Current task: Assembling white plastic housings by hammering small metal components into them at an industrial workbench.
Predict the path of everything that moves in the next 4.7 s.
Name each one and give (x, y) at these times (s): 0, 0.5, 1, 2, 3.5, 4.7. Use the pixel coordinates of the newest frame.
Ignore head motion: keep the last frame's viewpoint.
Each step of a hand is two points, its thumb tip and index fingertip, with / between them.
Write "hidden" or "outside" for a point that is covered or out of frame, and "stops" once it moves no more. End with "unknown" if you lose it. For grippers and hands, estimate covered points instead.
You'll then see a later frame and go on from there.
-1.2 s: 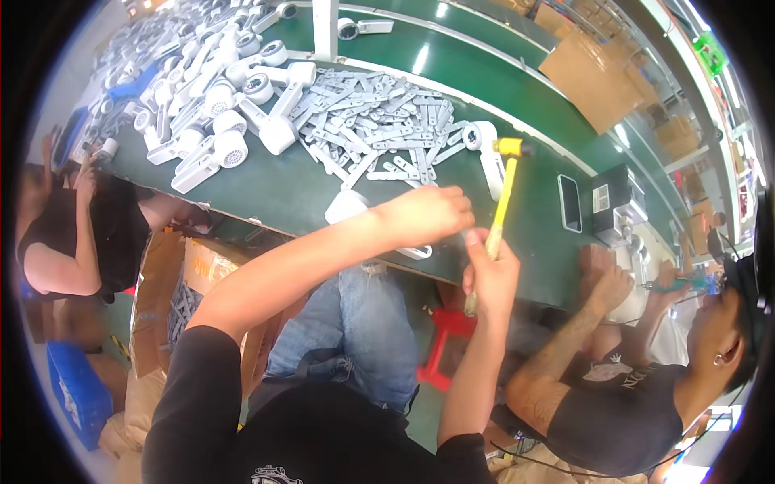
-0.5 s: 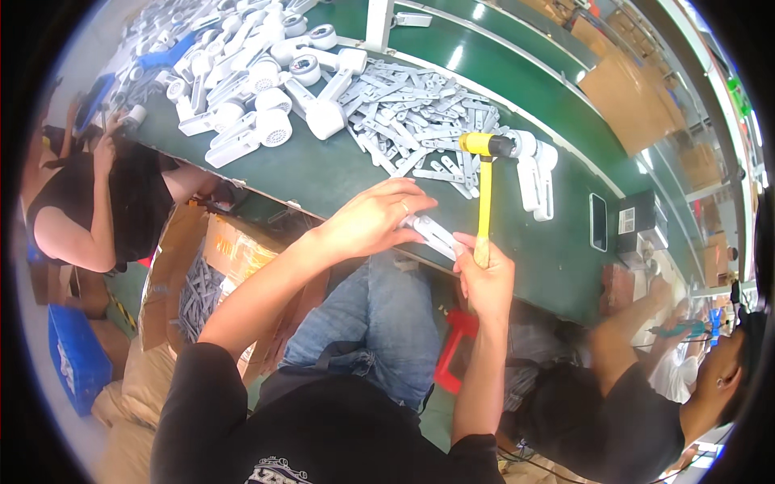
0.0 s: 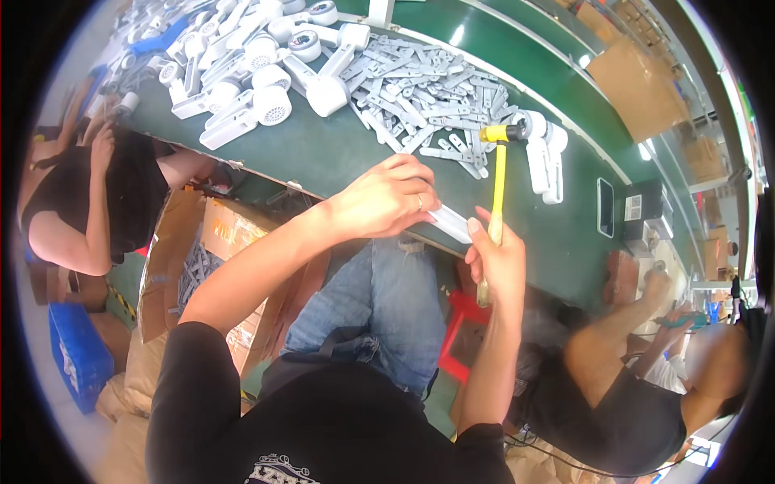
yellow-handled mallet: (499, 194) (502, 202) (486, 277) (516, 247) (524, 211) (541, 218)
white plastic fan housing: (438, 218) (452, 225) (451, 223) (467, 197) (440, 9) outside
flat gray cover strip: (452, 221) (462, 228) (461, 227) (447, 196) hidden hidden
left hand: (424, 222)/(433, 210) (434, 228)/(455, 222) (433, 223)/(455, 218) (424, 219)/(433, 200) (449, 22)/(437, 6) (422, 171)/(422, 150)
right hand: (473, 220)/(470, 219) (478, 226)/(471, 227) (477, 326)/(489, 297) (498, 316)/(513, 279) (508, 243)/(513, 226) (505, 234)/(503, 228)

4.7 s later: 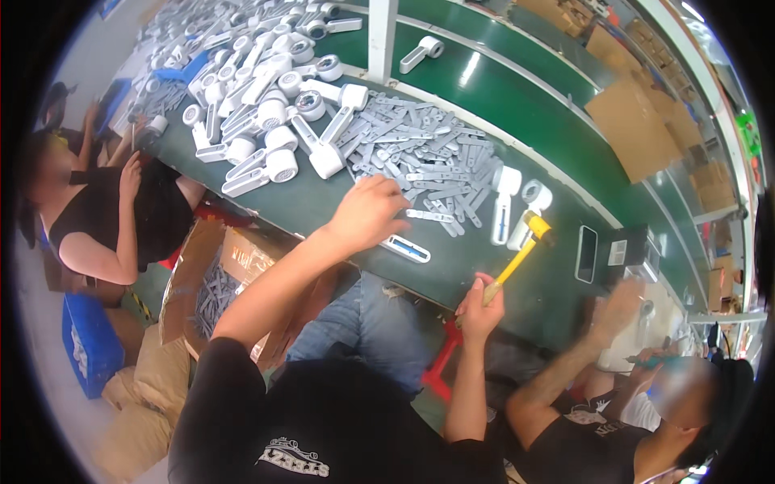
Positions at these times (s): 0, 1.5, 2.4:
yellow-handled mallet: (511, 266) (435, 224) (453, 243)
left hand: (403, 227)/(403, 209) (386, 248)/(392, 214) (394, 250)/(405, 243)
right hand: (477, 280)/(476, 274) (425, 255)/(426, 249) (436, 265)/(436, 255)

